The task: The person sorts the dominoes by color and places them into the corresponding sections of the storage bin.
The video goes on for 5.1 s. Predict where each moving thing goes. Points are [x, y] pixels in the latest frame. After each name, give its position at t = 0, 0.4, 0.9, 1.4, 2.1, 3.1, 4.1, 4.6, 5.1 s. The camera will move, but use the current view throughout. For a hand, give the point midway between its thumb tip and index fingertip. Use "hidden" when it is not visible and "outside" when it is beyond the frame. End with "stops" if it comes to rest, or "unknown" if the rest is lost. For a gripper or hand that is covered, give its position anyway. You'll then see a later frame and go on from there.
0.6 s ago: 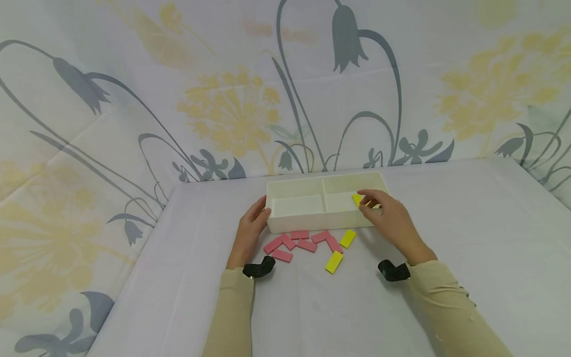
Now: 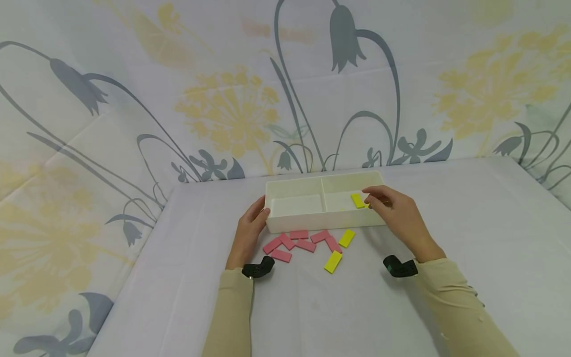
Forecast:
yellow domino: [346, 238] [346, 238] [346, 238] [346, 238] [346, 238] [353, 240] [351, 237] [348, 231] [346, 220]
right hand: [368, 195] [364, 200] [357, 219] [355, 231] [347, 241] [350, 246] [348, 240] [351, 236] [349, 229]

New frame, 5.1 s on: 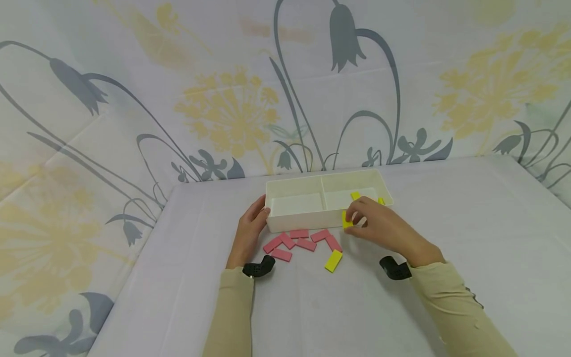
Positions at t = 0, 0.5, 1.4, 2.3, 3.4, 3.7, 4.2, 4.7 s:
yellow domino: [346, 219] [355, 202] [356, 202] [351, 202] stops
right hand: [350, 228] [355, 208] [357, 206] [357, 205] [350, 211] [343, 221] [340, 239] [338, 252]

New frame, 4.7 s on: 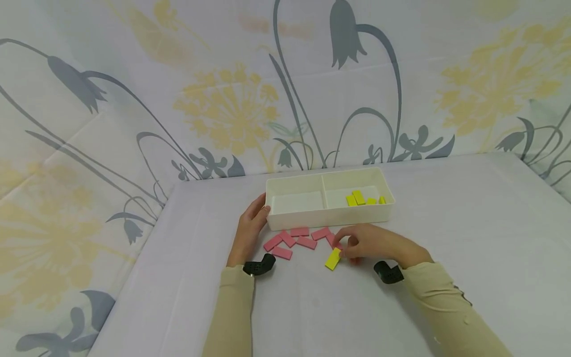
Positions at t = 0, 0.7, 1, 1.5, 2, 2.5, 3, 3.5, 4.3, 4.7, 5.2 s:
yellow domino: [333, 259] [332, 260] [331, 257] [337, 245] [339, 238] [343, 217] [351, 201] [363, 195] [370, 192] stops
right hand: [339, 251] [337, 257] [336, 256] [340, 241] [346, 230] [352, 214] [358, 204] [368, 200] stops

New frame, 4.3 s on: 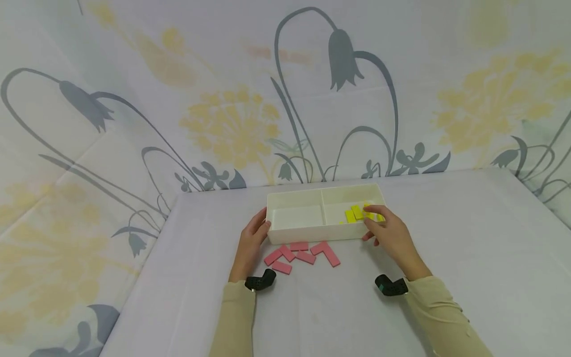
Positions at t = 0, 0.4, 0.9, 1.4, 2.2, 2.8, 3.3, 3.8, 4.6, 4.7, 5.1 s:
left hand: [270, 215] [271, 214] [270, 215] [271, 215] [271, 216] [271, 217] [271, 218] [271, 219] [273, 223] [273, 225] [273, 236]
right hand: [365, 214] [365, 215] [366, 213] [371, 209] [385, 204] [389, 202] [389, 203] stops

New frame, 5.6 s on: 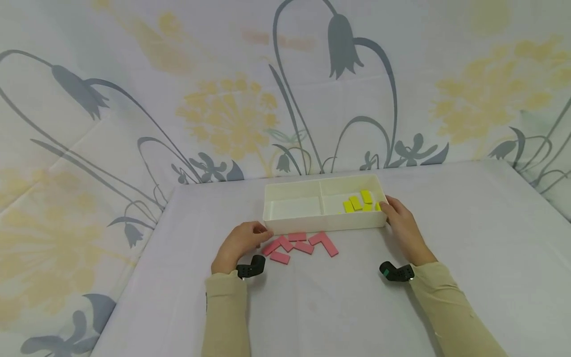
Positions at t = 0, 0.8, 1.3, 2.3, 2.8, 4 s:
pink domino: [271, 247] [271, 248] [271, 250] [270, 249] [269, 249] [269, 230]
left hand: [273, 234] [277, 243] [277, 244] [276, 246] [276, 241] [278, 223]

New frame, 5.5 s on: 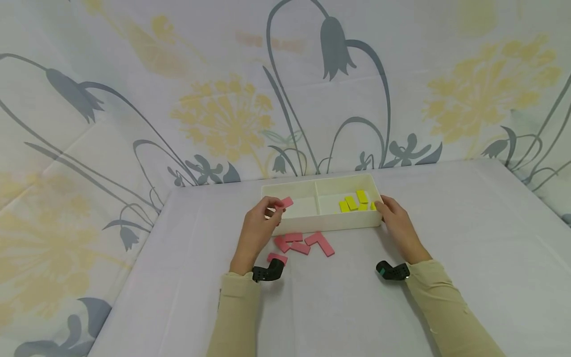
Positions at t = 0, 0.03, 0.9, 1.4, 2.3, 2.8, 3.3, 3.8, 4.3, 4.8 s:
pink domino: [285, 203] [285, 203] [296, 198] [301, 199] [309, 200] stops
left hand: [285, 207] [286, 207] [300, 204] [306, 202] [311, 192] [302, 196] [299, 208] [296, 223] [300, 233] [302, 243]

